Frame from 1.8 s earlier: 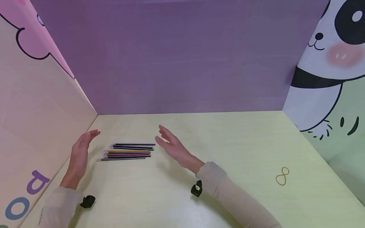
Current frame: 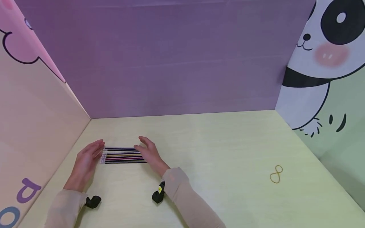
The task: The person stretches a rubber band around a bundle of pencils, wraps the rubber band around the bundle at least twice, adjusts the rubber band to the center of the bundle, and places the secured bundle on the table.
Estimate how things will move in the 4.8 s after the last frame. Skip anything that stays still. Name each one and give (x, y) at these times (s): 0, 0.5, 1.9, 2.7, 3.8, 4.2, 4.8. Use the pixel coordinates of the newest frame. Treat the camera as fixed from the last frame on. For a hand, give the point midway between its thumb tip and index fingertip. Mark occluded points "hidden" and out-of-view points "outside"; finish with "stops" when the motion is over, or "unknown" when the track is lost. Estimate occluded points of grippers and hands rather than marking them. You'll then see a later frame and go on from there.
bundle of pencils: (124, 156) (124, 156) (123, 163) (125, 162) stops
left hand: (98, 140) (99, 142) (100, 146) (99, 144) (103, 149) (113, 153) (118, 156)
right hand: (134, 140) (134, 140) (142, 144) (140, 140) (142, 145) (137, 158) (133, 159)

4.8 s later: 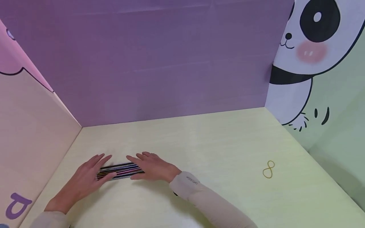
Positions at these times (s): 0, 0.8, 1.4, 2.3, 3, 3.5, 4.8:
bundle of pencils: (120, 171) (122, 171) (120, 171) (124, 172) (125, 172) (137, 173) (171, 158)
left hand: (111, 164) (115, 167) (115, 169) (116, 174) (118, 176) (131, 179) (167, 164)
right hand: (126, 166) (124, 169) (126, 169) (131, 170) (134, 171) (143, 175) (172, 153)

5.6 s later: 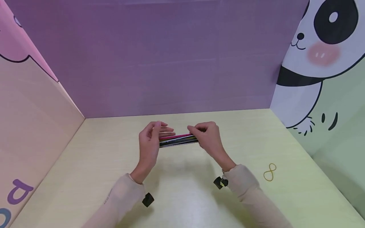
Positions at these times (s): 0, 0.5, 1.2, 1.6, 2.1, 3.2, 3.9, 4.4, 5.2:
bundle of pencils: (178, 140) (179, 141) (180, 142) (180, 140) (180, 148) (189, 166) (189, 165) (183, 166) (161, 172)
left hand: (160, 124) (162, 126) (165, 125) (165, 125) (172, 131) (198, 171) (200, 166) (194, 166) (172, 168)
right hand: (184, 131) (185, 132) (182, 138) (183, 137) (186, 143) (181, 130) (176, 130) (194, 124) (253, 154)

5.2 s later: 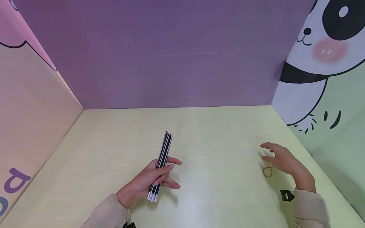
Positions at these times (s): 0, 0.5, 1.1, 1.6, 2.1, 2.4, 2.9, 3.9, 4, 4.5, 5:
bundle of pencils: (161, 166) (161, 168) (160, 167) (160, 168) (161, 167) (162, 168) (164, 169) (175, 167) (177, 165) (172, 152) (171, 149)
yellow rubber band: (269, 169) (269, 169) (273, 171) (265, 156) (258, 148) (253, 151) (234, 152) (191, 141) (189, 142) (184, 142) (184, 139)
left hand: (172, 162) (172, 165) (172, 164) (173, 164) (172, 163) (173, 164) (176, 166) (186, 170) (188, 169) (182, 157) (180, 152)
right hand: (253, 151) (262, 162) (265, 159) (255, 141) (251, 138) (243, 144) (225, 149) (183, 141) (181, 146) (191, 143) (186, 140)

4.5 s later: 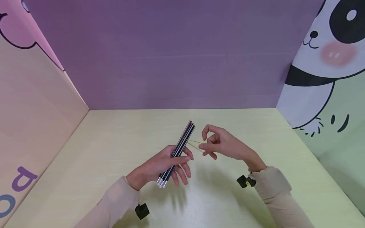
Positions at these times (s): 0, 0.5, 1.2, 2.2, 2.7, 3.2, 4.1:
bundle of pencils: (177, 153) (177, 150) (185, 158) (189, 163) (181, 154) (178, 150) (180, 147)
yellow rubber band: (193, 143) (193, 140) (199, 151) (201, 155) (191, 145) (189, 139) (190, 134)
left hand: (187, 158) (185, 153) (188, 164) (185, 170) (181, 159) (183, 156) (190, 153)
right hand: (196, 145) (192, 141) (198, 156) (199, 160) (187, 156) (186, 154) (195, 143)

